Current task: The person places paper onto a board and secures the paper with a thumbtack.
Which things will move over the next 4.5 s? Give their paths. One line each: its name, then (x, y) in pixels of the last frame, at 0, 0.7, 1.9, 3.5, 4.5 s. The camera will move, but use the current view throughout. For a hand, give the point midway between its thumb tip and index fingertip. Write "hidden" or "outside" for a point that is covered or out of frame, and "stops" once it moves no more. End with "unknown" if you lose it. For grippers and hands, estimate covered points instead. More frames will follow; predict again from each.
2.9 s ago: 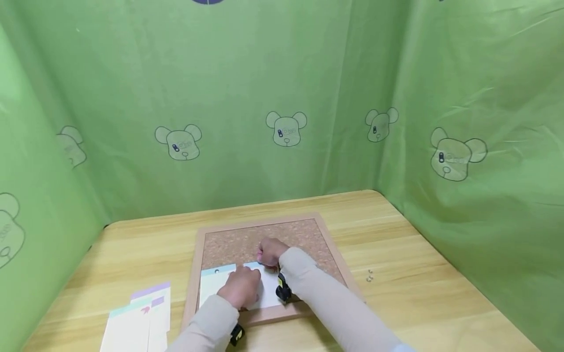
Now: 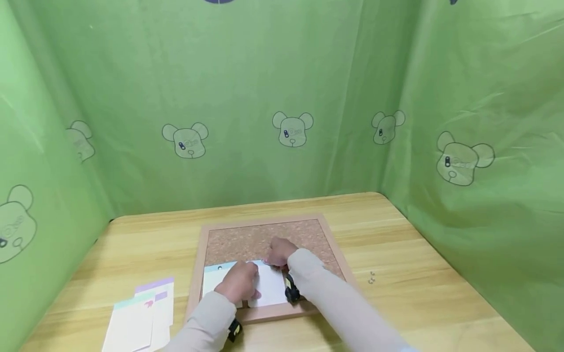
white note paper with blue header: (130, 325) (130, 325) (130, 325) hidden (148, 310)
left hand: (272, 286) (260, 276) (205, 276) unknown
right hand: (282, 260) (292, 270) (318, 265) (371, 272) (378, 276)

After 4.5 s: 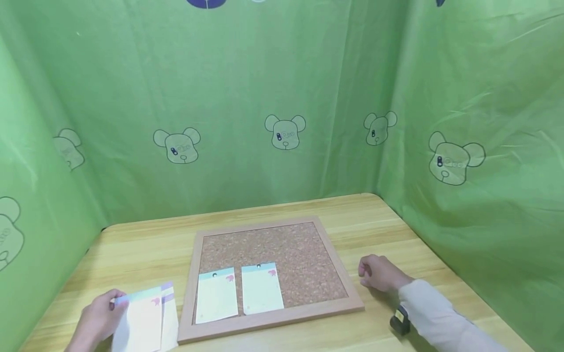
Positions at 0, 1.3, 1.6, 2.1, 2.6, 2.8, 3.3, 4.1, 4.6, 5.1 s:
white note paper with blue header: (139, 321) (176, 293) (179, 284) (189, 282) (202, 279) (205, 279) (215, 279) (226, 279) (238, 280) (248, 281)
metal thumbtack: (361, 277) (359, 273) (359, 275) (359, 274) (356, 265) (353, 264) (344, 265) (341, 268) (339, 269) (336, 268)
left hand: (144, 296) (179, 276) (182, 270) (194, 266) (206, 264) (208, 264) (219, 263) (232, 263) (243, 263) (254, 263)
right hand: (374, 278) (373, 273) (374, 274) (374, 270) (370, 265) (367, 264) (358, 264) (355, 267) stops

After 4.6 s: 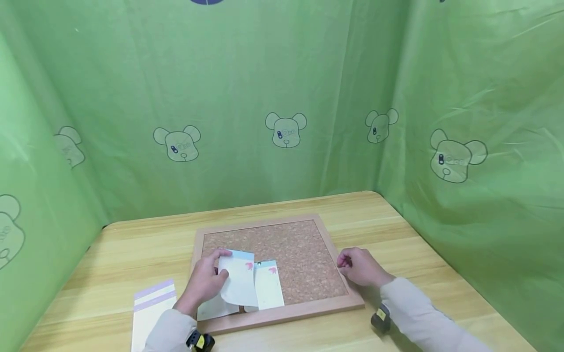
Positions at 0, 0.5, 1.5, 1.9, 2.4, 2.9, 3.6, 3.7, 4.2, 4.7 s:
white note paper with blue header: (238, 278) (249, 279) (257, 281) (259, 283) (262, 282) (270, 280) (281, 281) (282, 280) (290, 278) (297, 275)
metal thumbtack: (339, 267) (337, 265) (336, 265) (336, 265) (334, 261) (331, 259) (322, 257) (321, 257) (316, 254) (308, 251)
left hand: (244, 261) (255, 261) (262, 263) (264, 263) (267, 264) (274, 264) (284, 263) (286, 262) (290, 264) (296, 262)
right hand: (353, 267) (352, 265) (352, 264) (350, 262) (347, 262) (344, 261) (335, 258) (335, 258) (329, 256) (322, 254)

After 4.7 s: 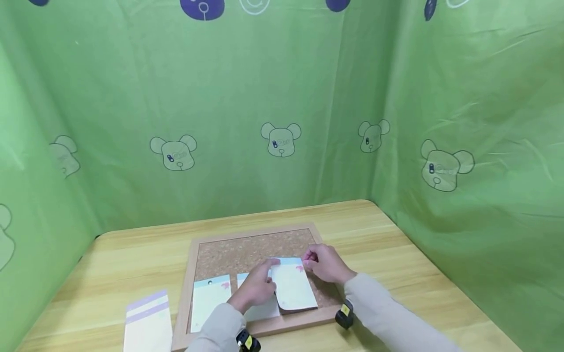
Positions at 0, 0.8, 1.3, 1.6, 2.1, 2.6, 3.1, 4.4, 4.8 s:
metal thumbtack: (303, 259) (295, 260) (293, 263) stops
left hand: (291, 270) (298, 275) (301, 282) (302, 281) (302, 283) (301, 282) (301, 285) stops
right hand: (318, 261) (308, 260) stops

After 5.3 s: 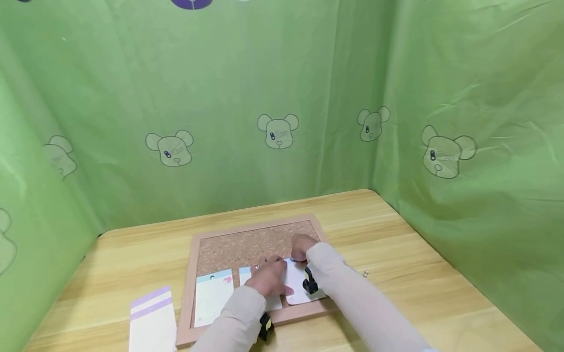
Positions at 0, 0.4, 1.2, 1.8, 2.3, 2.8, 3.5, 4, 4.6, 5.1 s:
left hand: (303, 277) (303, 277) (303, 278) (302, 277) (302, 278) (299, 282) (242, 251) (201, 261) (172, 290) (161, 301)
right hand: (311, 255) (311, 256) (308, 256) (312, 256) (314, 257) (318, 260) (328, 258) (345, 254) (369, 260) (374, 267)

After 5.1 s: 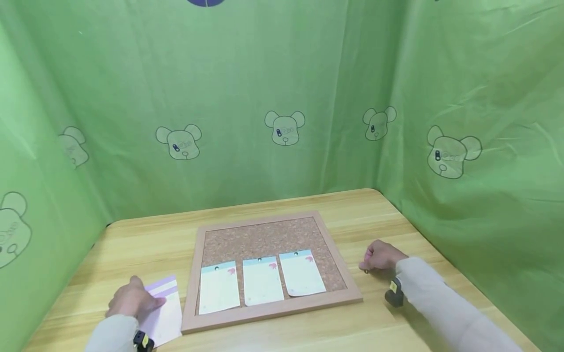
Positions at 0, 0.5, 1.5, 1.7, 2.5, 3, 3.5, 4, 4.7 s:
note paper with purple header: (163, 316) (160, 317) (156, 315) (155, 313) (162, 294) (167, 272) (173, 266) (177, 259) (179, 259)
metal thumbtack: (366, 268) (365, 268) (361, 261) (362, 260) (362, 257) (358, 251) (352, 246) (345, 242) (337, 241)
left hand: (167, 290) (164, 294) (167, 284) (167, 279) (173, 270) (168, 262) (177, 259) (182, 253) (186, 252)
right hand: (377, 265) (377, 265) (373, 260) (374, 258) (375, 255) (371, 253) (363, 249) (358, 245) (350, 243)

